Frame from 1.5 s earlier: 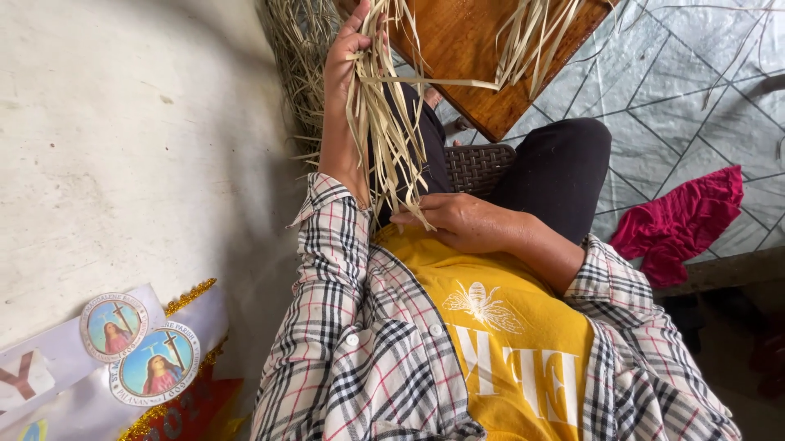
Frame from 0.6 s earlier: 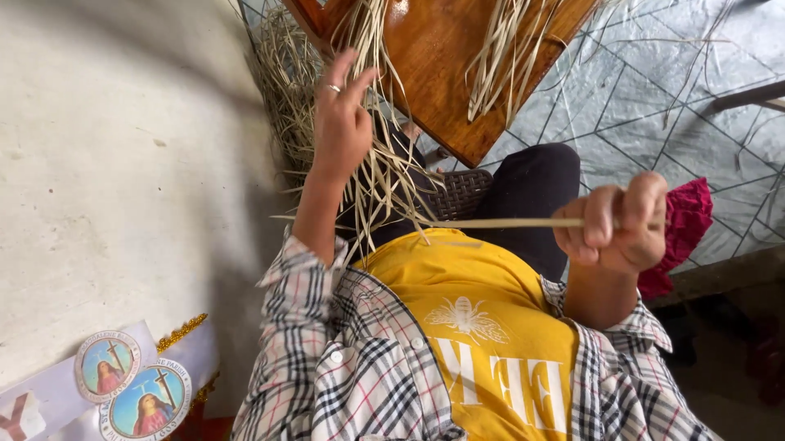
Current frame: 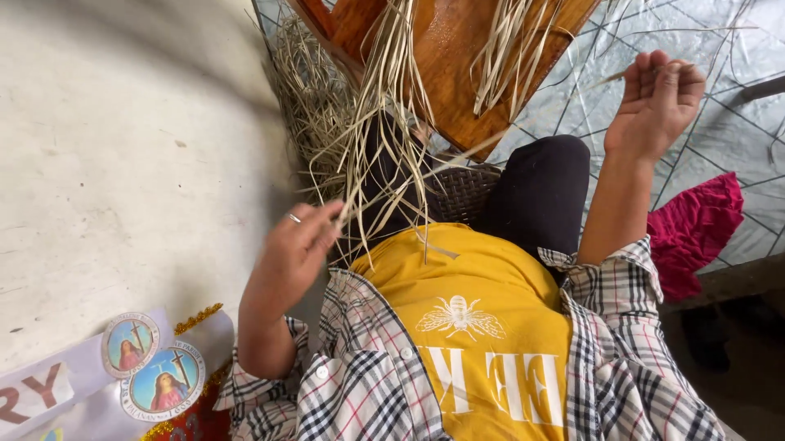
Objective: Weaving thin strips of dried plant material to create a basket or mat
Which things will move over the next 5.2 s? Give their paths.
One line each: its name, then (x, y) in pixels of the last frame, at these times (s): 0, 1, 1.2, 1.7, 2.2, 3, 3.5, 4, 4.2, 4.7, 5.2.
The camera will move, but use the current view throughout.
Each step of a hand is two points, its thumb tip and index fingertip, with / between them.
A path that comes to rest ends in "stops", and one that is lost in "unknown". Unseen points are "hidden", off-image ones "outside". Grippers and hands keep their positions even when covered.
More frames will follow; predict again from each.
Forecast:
dried leaf strip: (472, 151) (399, 202) (420, 126) (367, 201) (356, 188) (385, 36) (556, 49) hidden hidden hidden hidden
left hand: (340, 234)/(348, 207) (333, 186)/(334, 182) (380, 222)/(382, 200) (319, 126)/(338, 106) (283, 111)/(291, 96) outside (385, 104)/(375, 74) (362, 146)/(361, 122) (353, 167)/(352, 140) (368, 164)/(374, 146) (445, 133)/(437, 128)
right hand: (674, 64)/(678, 65) (460, 212)/(462, 219) (486, 187)/(493, 195) (430, 278)/(434, 280) (449, 259)/(448, 256) (502, 157)/(505, 153) (526, 104)/(541, 102) (521, 106)/(530, 103) (497, 126)/(498, 124) (431, 165)/(430, 163) (422, 186)/(419, 187)

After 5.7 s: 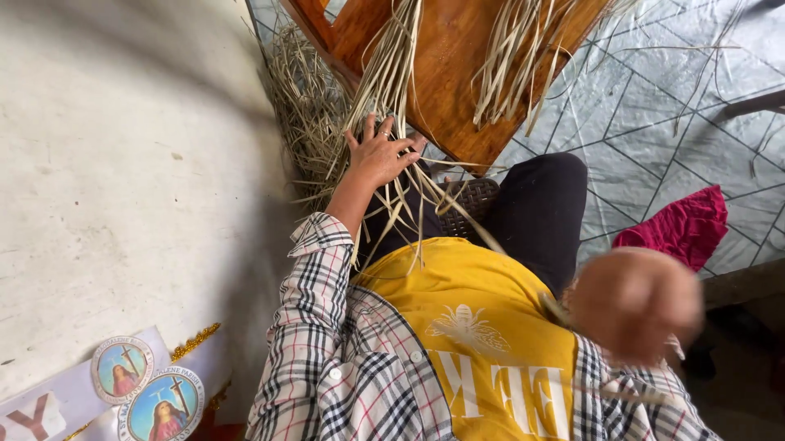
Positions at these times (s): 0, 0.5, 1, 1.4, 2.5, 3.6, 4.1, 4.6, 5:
dried leaf strip: (485, 235) (514, 164) (462, 211) (437, 215) (409, 189) (360, 204) (351, 169) (538, 60) (520, 74)
left hand: (418, 150)/(410, 144) (478, 225)/(498, 182) (426, 210)/(432, 190) (428, 220)/(423, 224) (303, 172)/(305, 173) (269, 115)/(283, 101) (211, 103)/(225, 95) (507, 30)/outside (393, 93)/(391, 65)
right hand: (572, 287)/(553, 304) (601, 109)/(603, 104) (492, 178)/(493, 176) (442, 204)/(438, 202) (504, 207)/(504, 214) (427, 309)/(435, 306) (472, 217)/(466, 215) (510, 111)/(516, 110) (497, 113)/(510, 115)

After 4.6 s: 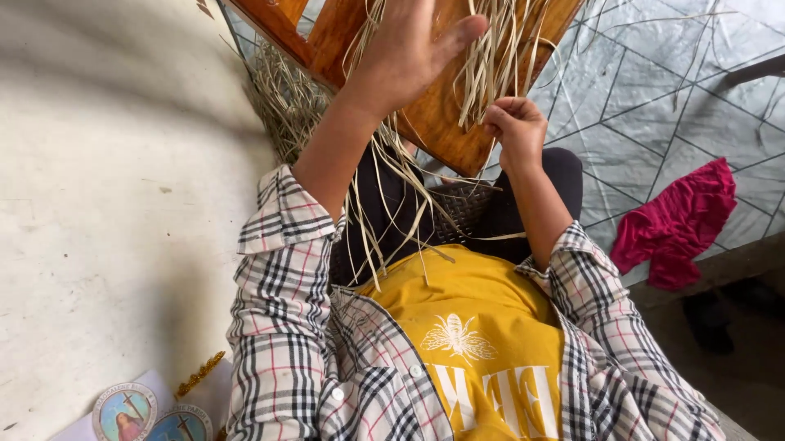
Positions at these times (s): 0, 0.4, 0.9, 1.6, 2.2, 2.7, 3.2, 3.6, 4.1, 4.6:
dried leaf strip: (516, 55) (500, 70) hidden hidden hidden hidden hidden hidden hidden hidden
dried leaf strip: hidden hidden hidden (390, 235) (486, 150) (470, 173) (465, 203) (471, 184) (433, 223) (426, 129)
left hand: (477, 32)/outside (370, 100)/(366, 72) (380, 147)/(385, 125) (411, 164)/(402, 167) (410, 203)/(416, 190) (409, 219)/(413, 218) (400, 225)/(401, 226) (350, 211)/(350, 210) (384, 214)/(384, 213) (316, 201)/(322, 201)
right hand: (492, 108)/(499, 106) (480, 111)/(493, 112) (447, 217)/(445, 217) (425, 299)/(418, 307) (632, 105)/(636, 100) (428, 214)/(427, 173) (483, 196)/(477, 157) (546, 170)/(573, 118) (466, 235)/(465, 237) (540, 187)/(539, 193)

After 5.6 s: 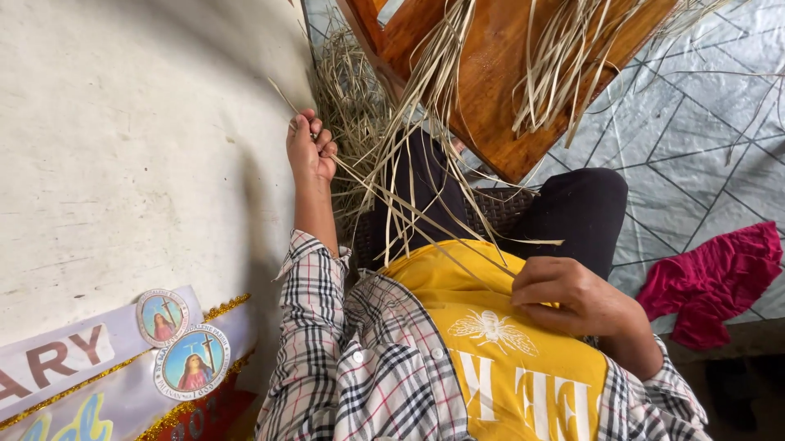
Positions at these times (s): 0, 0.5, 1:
dried leaf strip: (405, 211) (418, 172) (593, 83)
left hand: (295, 115)/(307, 114) (270, 93)/(281, 91) (575, 27)/(557, 43)
right hand: (522, 304)/(516, 308) (541, 234)/(538, 231) (559, 134)/(563, 132)

